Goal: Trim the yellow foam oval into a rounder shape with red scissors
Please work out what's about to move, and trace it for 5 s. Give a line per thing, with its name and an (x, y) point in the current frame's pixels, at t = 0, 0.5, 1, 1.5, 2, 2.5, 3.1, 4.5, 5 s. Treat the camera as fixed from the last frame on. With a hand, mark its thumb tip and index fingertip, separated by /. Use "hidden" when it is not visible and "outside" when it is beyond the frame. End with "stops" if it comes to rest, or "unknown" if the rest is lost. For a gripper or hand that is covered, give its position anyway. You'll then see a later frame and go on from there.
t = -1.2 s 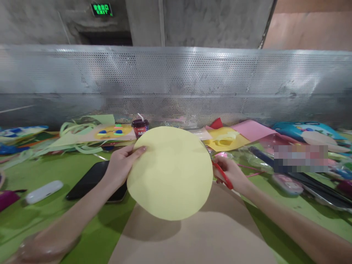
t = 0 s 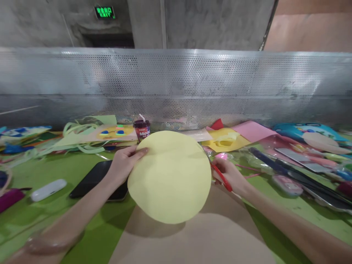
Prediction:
yellow foam oval: (170, 177) (169, 178) (169, 181) (169, 182) (169, 183) (169, 187) (169, 190) (167, 198) (166, 198)
left hand: (149, 150)/(149, 149) (149, 150)/(149, 150) (149, 151)/(149, 150) (149, 151)/(150, 150) (150, 152)/(150, 151) (151, 153)/(152, 152) (151, 154)/(152, 153) (153, 156)/(154, 158) (153, 157)/(154, 158)
right hand: (209, 171)/(212, 171) (210, 173)/(212, 173) (209, 173)/(211, 173) (208, 173)/(212, 173) (209, 174)/(211, 174) (211, 175)/(212, 174) (210, 176)/(211, 175) stops

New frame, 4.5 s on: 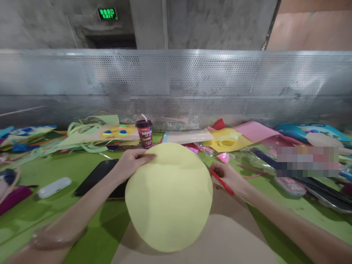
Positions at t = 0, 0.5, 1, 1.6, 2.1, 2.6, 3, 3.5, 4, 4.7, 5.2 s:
yellow foam oval: (169, 197) (168, 197) (167, 179) (177, 219) (174, 188) (170, 187) (169, 187) (169, 187) (168, 187) (167, 191) (166, 193)
red scissors: (218, 178) (217, 178) (228, 168) (206, 177) (218, 164) (217, 171) (217, 172) stops
left hand: (156, 156)/(156, 157) (156, 156)/(156, 157) (150, 149)/(150, 148) (170, 173)/(171, 172) (161, 158)/(163, 156) (158, 154)/(159, 151) (157, 154)/(159, 151) (158, 154)/(159, 152) stops
right hand: (210, 178)/(211, 178) (211, 177)/(214, 177) (223, 170)/(228, 181) (196, 179)/(203, 175) (209, 166)/(213, 164) (209, 172)/(211, 171) (209, 174)/(212, 172) (209, 174)/(212, 172) (210, 174)/(213, 173) stops

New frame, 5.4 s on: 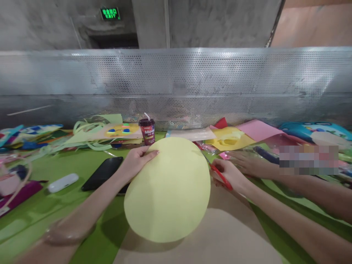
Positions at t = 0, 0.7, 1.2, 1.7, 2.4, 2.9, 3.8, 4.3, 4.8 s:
yellow foam oval: (168, 190) (167, 194) (166, 191) (165, 193) (166, 195) (165, 192) (166, 196) stops
left hand: (159, 152)/(161, 150) (159, 153)/(161, 151) (160, 154)/(160, 154) (160, 155)/(161, 155) (161, 155)/(161, 157) (159, 153)/(160, 154) (161, 155)/(161, 156) stops
right hand: (210, 171)/(214, 173) (211, 173)/(214, 173) (212, 174)/(215, 174) (211, 174)/(214, 175) (212, 175)/(214, 175) (210, 175)/(215, 176) (209, 176)/(214, 177) (212, 178)/(214, 177) (213, 177)/(214, 176)

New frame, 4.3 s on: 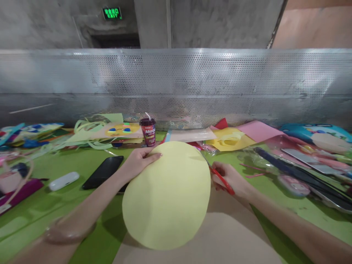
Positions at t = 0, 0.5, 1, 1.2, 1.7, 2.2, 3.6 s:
yellow foam oval: (167, 196) (166, 197) (164, 198) (164, 199) (163, 202) (163, 203) (161, 211)
left hand: (162, 155)/(162, 157) (161, 155)/(161, 157) (162, 156)/(162, 157) (162, 156)/(162, 157) (162, 158)/(163, 159) (163, 158)/(164, 159) (165, 164)/(164, 168)

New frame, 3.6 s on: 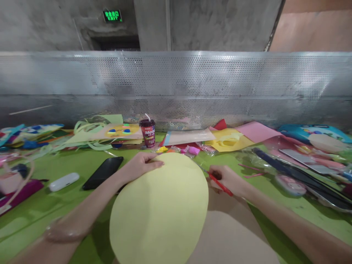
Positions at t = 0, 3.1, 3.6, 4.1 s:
yellow foam oval: (160, 210) outside (160, 255) (181, 223)
red scissors: (216, 181) (242, 173) stops
tan foam sheet: (212, 235) hidden outside outside
left hand: (164, 164)/(163, 168) (172, 203)/(173, 204) (171, 201)/(174, 202) (174, 189)/(176, 184)

